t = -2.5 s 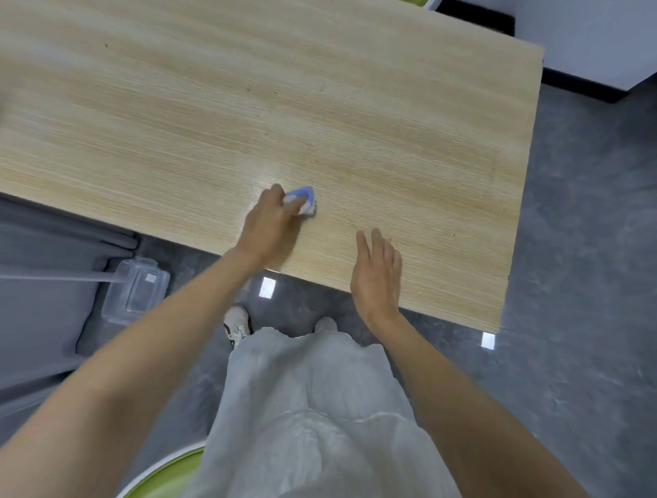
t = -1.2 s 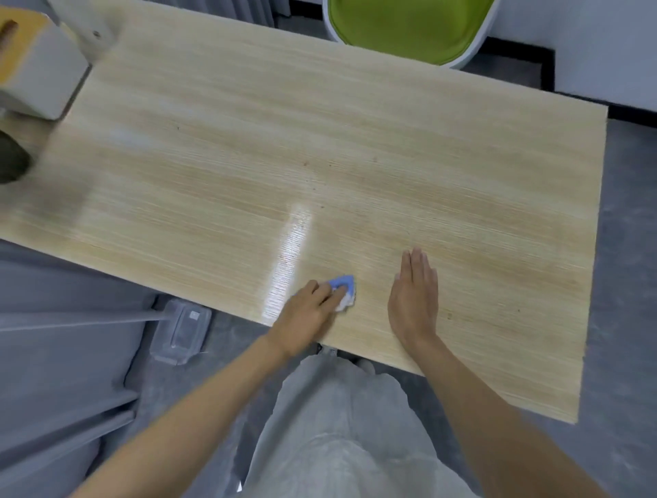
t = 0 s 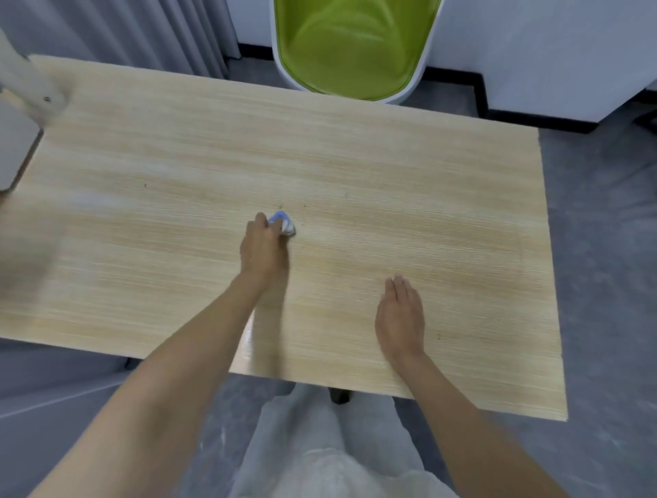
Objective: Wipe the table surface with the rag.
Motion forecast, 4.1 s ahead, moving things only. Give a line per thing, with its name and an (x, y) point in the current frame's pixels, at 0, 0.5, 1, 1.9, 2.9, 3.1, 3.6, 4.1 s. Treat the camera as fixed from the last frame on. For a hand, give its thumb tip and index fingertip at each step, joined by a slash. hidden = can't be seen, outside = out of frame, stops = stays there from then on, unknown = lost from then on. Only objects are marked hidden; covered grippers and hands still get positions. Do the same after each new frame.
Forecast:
blue and white rag: (282, 223) (264, 201) (283, 195) (309, 204) (367, 214) (338, 170) (372, 223) (376, 212)
left hand: (277, 235)/(276, 226) (262, 211)/(258, 197) (273, 196)/(271, 194) (300, 224)/(306, 207) (369, 208)/(358, 212) (342, 179)/(340, 189) (374, 234)/(365, 233) (369, 209)/(375, 214)
right hand: (390, 297)/(395, 275) (394, 279)/(401, 252) (401, 271)/(402, 235) (394, 271)/(398, 238) (405, 272)/(398, 238) (405, 274)/(399, 238) (405, 276)/(399, 236) (399, 268)/(395, 241)

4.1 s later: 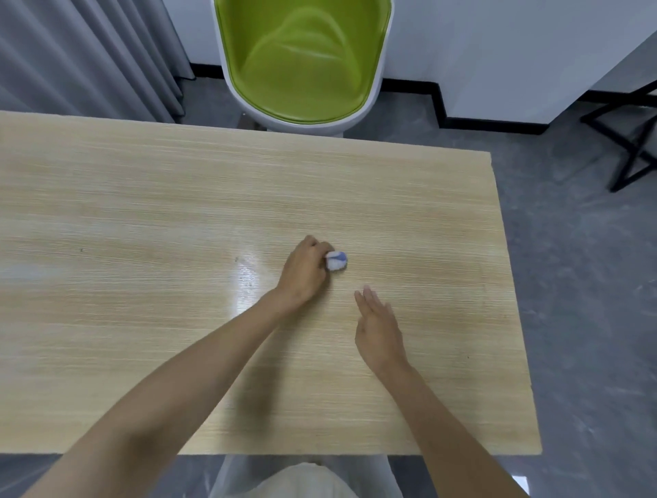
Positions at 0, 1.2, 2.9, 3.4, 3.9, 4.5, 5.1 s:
blue and white rag: (336, 261) (288, 276) (303, 264) (330, 278) (320, 316) (280, 384) (329, 429)
left hand: (328, 258)/(335, 262) (277, 280)/(279, 277) (304, 260)/(299, 260) (328, 273)/(325, 271) (320, 316)/(338, 331) (276, 385)/(275, 370) (327, 444)/(324, 418)
right hand: (365, 316)/(359, 286) (341, 316)/(355, 291) (374, 341)/(393, 310) (419, 354)/(430, 322) (433, 356)/(432, 324) (454, 375)/(436, 352) (452, 389)/(445, 358)

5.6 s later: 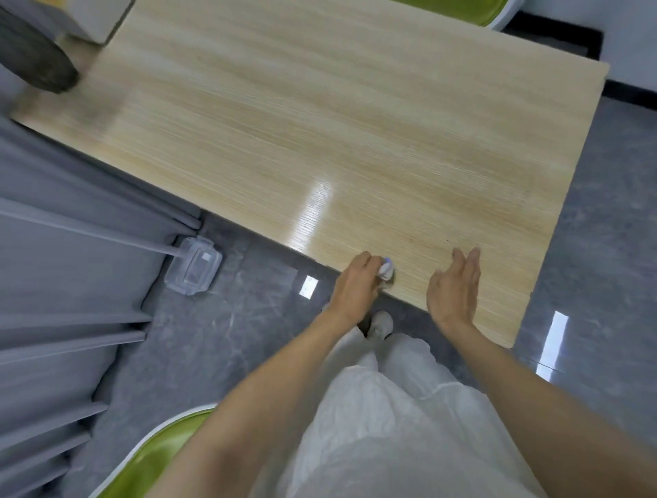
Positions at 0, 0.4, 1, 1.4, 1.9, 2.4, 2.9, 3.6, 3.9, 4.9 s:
blue and white rag: (385, 269) (360, 229) (399, 215) (527, 305) (478, 291) (473, 247) (510, 316) (539, 243) (531, 255) (548, 187)
left hand: (365, 284)/(376, 269) (351, 250)/(356, 234) (393, 233)/(400, 222) (513, 308)/(524, 299) (468, 299)/(474, 286) (457, 260)/(468, 245) (493, 305)/(519, 315) (523, 225)/(551, 236) (501, 242)/(541, 247) (525, 173)/(550, 181)
right hand: (446, 271)/(462, 249) (443, 284)/(465, 264) (482, 299)/(500, 281) (549, 309)/(545, 287) (551, 303)/(542, 287) (544, 296)/(526, 281) (538, 305)/(536, 282) (486, 293)/(516, 312) (497, 279)/(522, 300) (517, 192)/(540, 205)

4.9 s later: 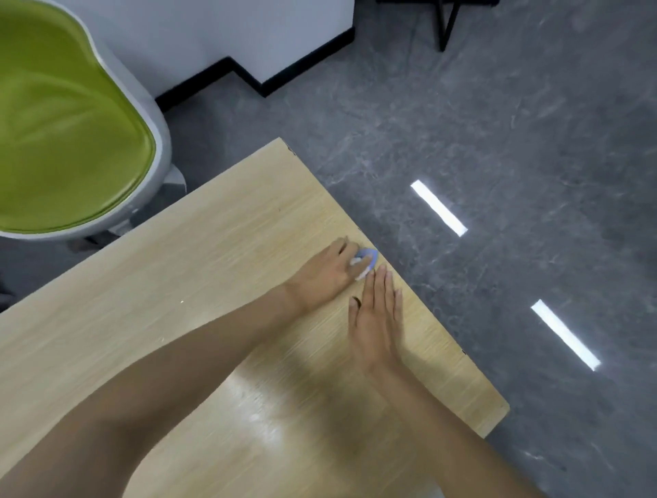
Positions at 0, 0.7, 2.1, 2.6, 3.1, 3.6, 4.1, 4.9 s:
blue and white rag: (364, 261) (287, 156) (276, 195) (262, 202) (332, 271) (356, 299) (362, 287) (328, 284)
left hand: (339, 269)/(360, 255) (273, 170)/(283, 151) (264, 206)/(267, 184) (256, 214)/(258, 196) (325, 283)/(329, 265) (366, 309)/(363, 304) (371, 298)/(368, 297) (314, 293)/(324, 270)
right hand: (357, 297)/(377, 275) (351, 291)/(375, 270) (359, 293)/(376, 266) (361, 290)/(375, 262) (406, 329)/(401, 286) (444, 354)/(445, 317) (460, 370)/(452, 330) (483, 385)/(471, 343)

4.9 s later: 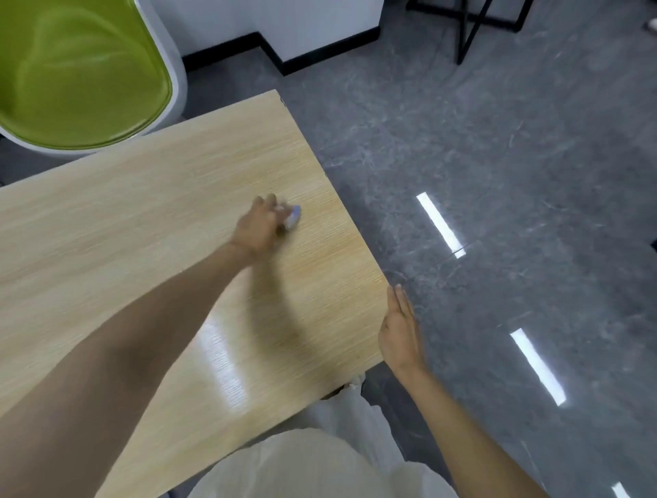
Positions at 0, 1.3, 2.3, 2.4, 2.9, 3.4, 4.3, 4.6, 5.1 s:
blue and white rag: (289, 216) (457, 398) (346, 336) (309, 336) (165, 304) (178, 281) (109, 228) (192, 349) (155, 363)
left hand: (276, 220)/(289, 203) (446, 416)/(451, 402) (352, 322)/(337, 312) (311, 320)/(298, 315) (170, 325)/(178, 307) (165, 289)/(168, 275) (119, 228)/(110, 236) (180, 345)/(185, 342) (159, 396)/(154, 372)
right hand: (398, 316)/(397, 283) (463, 354)/(445, 317) (351, 354)/(360, 356) (323, 356)/(335, 362) (240, 314)/(236, 313) (221, 300)/(227, 266) (233, 286)/(234, 256) (238, 290)/(230, 259) (208, 308)/(196, 278)

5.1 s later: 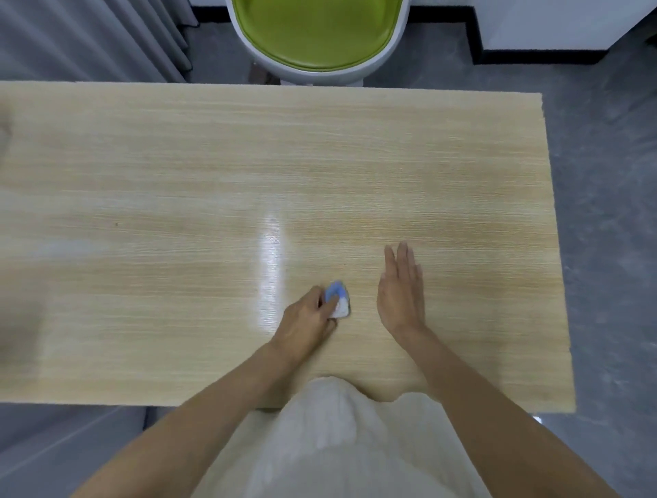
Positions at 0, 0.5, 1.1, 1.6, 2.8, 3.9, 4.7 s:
blue and white rag: (337, 300) (313, 301) (314, 266) (321, 159) (268, 82) (360, 92) (497, 127)
left hand: (330, 329)/(335, 308) (313, 300)/(303, 296) (317, 268)/(304, 263) (314, 160)/(321, 156) (267, 80)/(259, 87) (349, 114)/(350, 95) (492, 130)/(491, 127)
right hand: (393, 276)/(396, 244) (372, 268)/(375, 239) (371, 258)/(374, 230) (365, 179)/(368, 166) (397, 162)/(412, 137) (418, 161)/(436, 142) (475, 197)/(498, 188)

